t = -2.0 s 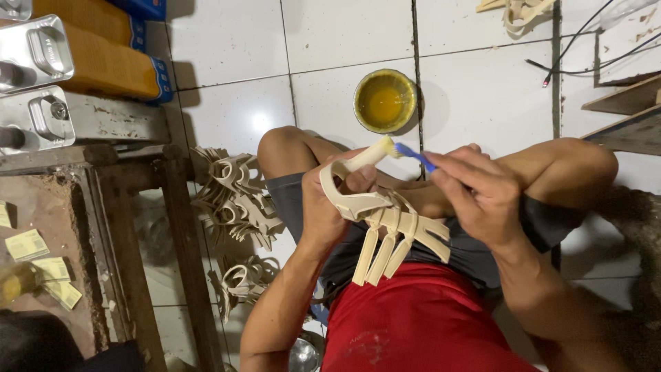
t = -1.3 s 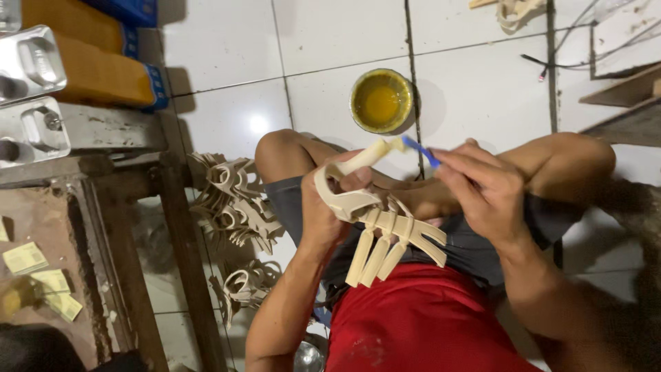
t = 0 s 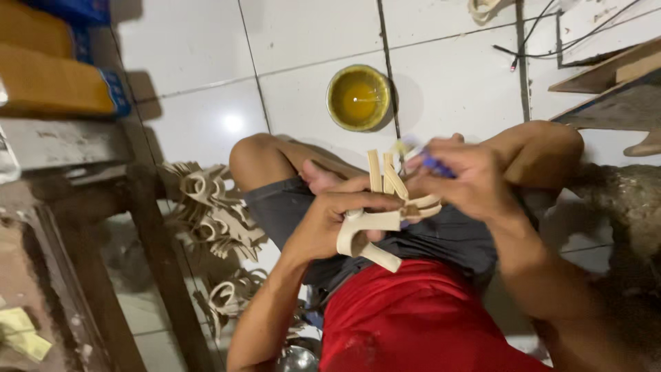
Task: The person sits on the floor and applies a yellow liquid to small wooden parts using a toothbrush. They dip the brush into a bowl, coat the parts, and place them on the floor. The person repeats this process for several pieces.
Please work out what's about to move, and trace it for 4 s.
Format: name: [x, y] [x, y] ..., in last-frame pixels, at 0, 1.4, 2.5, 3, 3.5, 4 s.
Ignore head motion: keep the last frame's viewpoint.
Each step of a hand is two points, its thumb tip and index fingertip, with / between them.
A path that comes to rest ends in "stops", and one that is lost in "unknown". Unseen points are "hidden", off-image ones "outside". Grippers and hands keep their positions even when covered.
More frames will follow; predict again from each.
blue toothbrush: [430, 161] [392, 170] [417, 159] [418, 162] [406, 155] [403, 175]
beige strappy sandal upper: [384, 210] [368, 240] [349, 216] [359, 213] [345, 208] [347, 212]
left hand: [385, 241]/[397, 204] [365, 276]/[388, 230] [356, 241]/[364, 195] [370, 230]/[374, 192] [355, 222]/[355, 186] [354, 225]/[352, 191]
right hand: [416, 183]/[416, 172] [419, 175]/[407, 164] [436, 169]/[426, 156] [405, 182]/[400, 174] [414, 171]/[403, 152] [420, 179]/[410, 161]

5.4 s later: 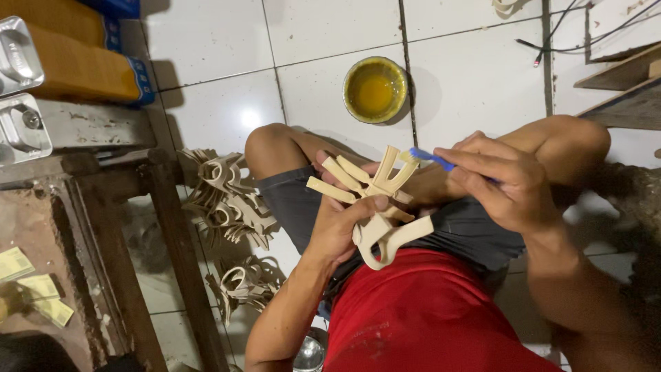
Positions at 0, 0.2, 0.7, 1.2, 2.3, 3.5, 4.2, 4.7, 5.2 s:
blue toothbrush: [434, 159] [427, 155] [446, 142] [419, 147] [416, 145] [426, 132] [422, 155] [456, 116] [411, 157]
beige strappy sandal upper: [376, 202] [376, 202] [363, 197] [364, 202] [350, 171] [345, 167] [337, 168] [329, 168] [309, 174]
left hand: [382, 203]/[382, 167] [384, 206]/[382, 167] [369, 195]/[364, 160] [368, 202]/[369, 162] [348, 166]/[355, 141] [352, 169]/[354, 139] [346, 160]/[369, 152] [352, 169]/[376, 159] [361, 177]/[342, 137]
right hand: [452, 170]/[439, 147] [451, 170]/[441, 148] [461, 156]/[451, 139] [446, 159]/[435, 142] [436, 161]/[428, 141] [445, 152]/[438, 131] [437, 170]/[432, 149] [467, 141]/[463, 122] [429, 171]/[423, 153]

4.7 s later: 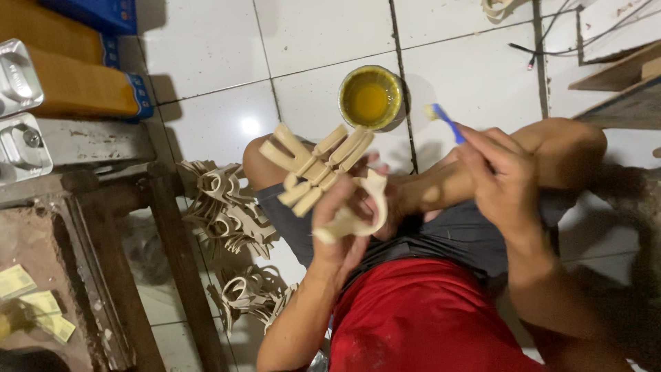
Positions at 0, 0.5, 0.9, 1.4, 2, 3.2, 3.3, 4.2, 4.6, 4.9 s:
blue toothbrush: [449, 123] [405, 165] [419, 156] [372, 103] [427, 150] [533, 87] [527, 88] [519, 89] [520, 86] [517, 91]
beige strappy sandal upper: [325, 178] [306, 183] [304, 185] [287, 181] [317, 157] outside outside [404, 5] [408, 0] [408, 0]
left hand: [347, 179]/[371, 167] [357, 186]/[337, 147] [352, 184]/[335, 150] [326, 176]/[309, 151] [366, 158]/[346, 131] [393, 51]/[402, 53] [397, 52]/[401, 54] [403, 47]/[411, 52] [422, 60]/[428, 70] [499, 162]/[491, 137]
right hand: [461, 148]/[456, 129] [424, 179]/[417, 161] [431, 172]/[422, 156] [388, 112]/[389, 112] [443, 166]/[436, 153] [535, 106]/[536, 95] [530, 106]/[531, 96] [523, 101]/[526, 91] [525, 99]/[526, 91] [514, 86]/[499, 89]

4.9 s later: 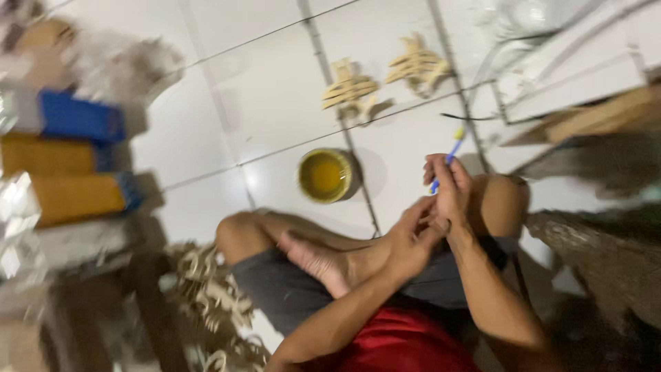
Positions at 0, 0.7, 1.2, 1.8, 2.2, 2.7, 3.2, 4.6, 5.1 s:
blue toothbrush: [448, 159] [332, 166] [384, 179] [326, 203] [342, 261] [325, 249] [344, 232] [360, 219] [342, 247]
beige strappy sandal upper: hidden hidden [191, 257] [299, 240] [317, 238] [311, 235] [306, 248] [316, 260] [324, 264]
left hand: [440, 226]/[433, 201] [283, 247]/[284, 227] [174, 257]/[170, 257] [222, 262]/[196, 249] [303, 236]/[306, 228] [306, 238]/[314, 232] [274, 243]/[279, 224] [305, 259]/[297, 234] [303, 260]/[304, 241]
right hand: [444, 156]/[434, 158] [323, 174]/[319, 174] [378, 195]/[375, 190] [319, 232]/[308, 218] [331, 249]/[319, 232] [325, 265]/[315, 255] [312, 257]/[309, 231] [330, 244]/[329, 217] [327, 264]/[332, 254]

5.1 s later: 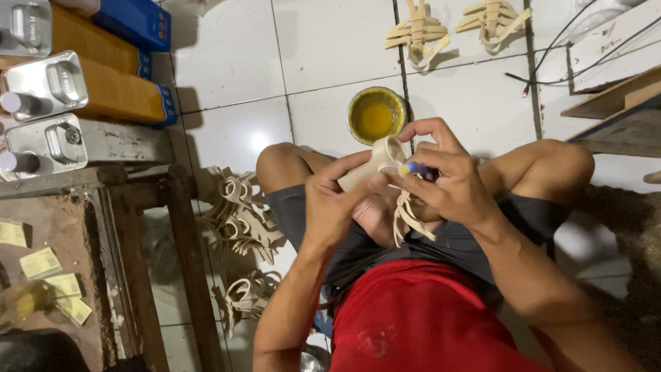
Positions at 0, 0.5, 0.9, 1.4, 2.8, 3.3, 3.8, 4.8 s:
blue toothbrush: [415, 168] [435, 133] [487, 117] [469, 160] [470, 137] [459, 131] [452, 132] [445, 140]
beige strappy sandal upper: [393, 184] [382, 181] [373, 155] [391, 163] [395, 175] [397, 173] [394, 174] [389, 181]
left hand: [372, 176]/[372, 160] [356, 165]/[331, 124] [352, 168]/[351, 147] [376, 176]/[377, 161] [352, 185]/[328, 149] [386, 186]/[384, 161] [392, 175]/[394, 173] [397, 176]/[386, 169]
right hand: [397, 183]/[403, 174] [405, 168]/[400, 151] [440, 137]/[438, 120] [419, 162]/[417, 157] [425, 156]/[421, 161] [418, 154]/[417, 156] [414, 154]/[412, 157] [409, 157]/[405, 159]

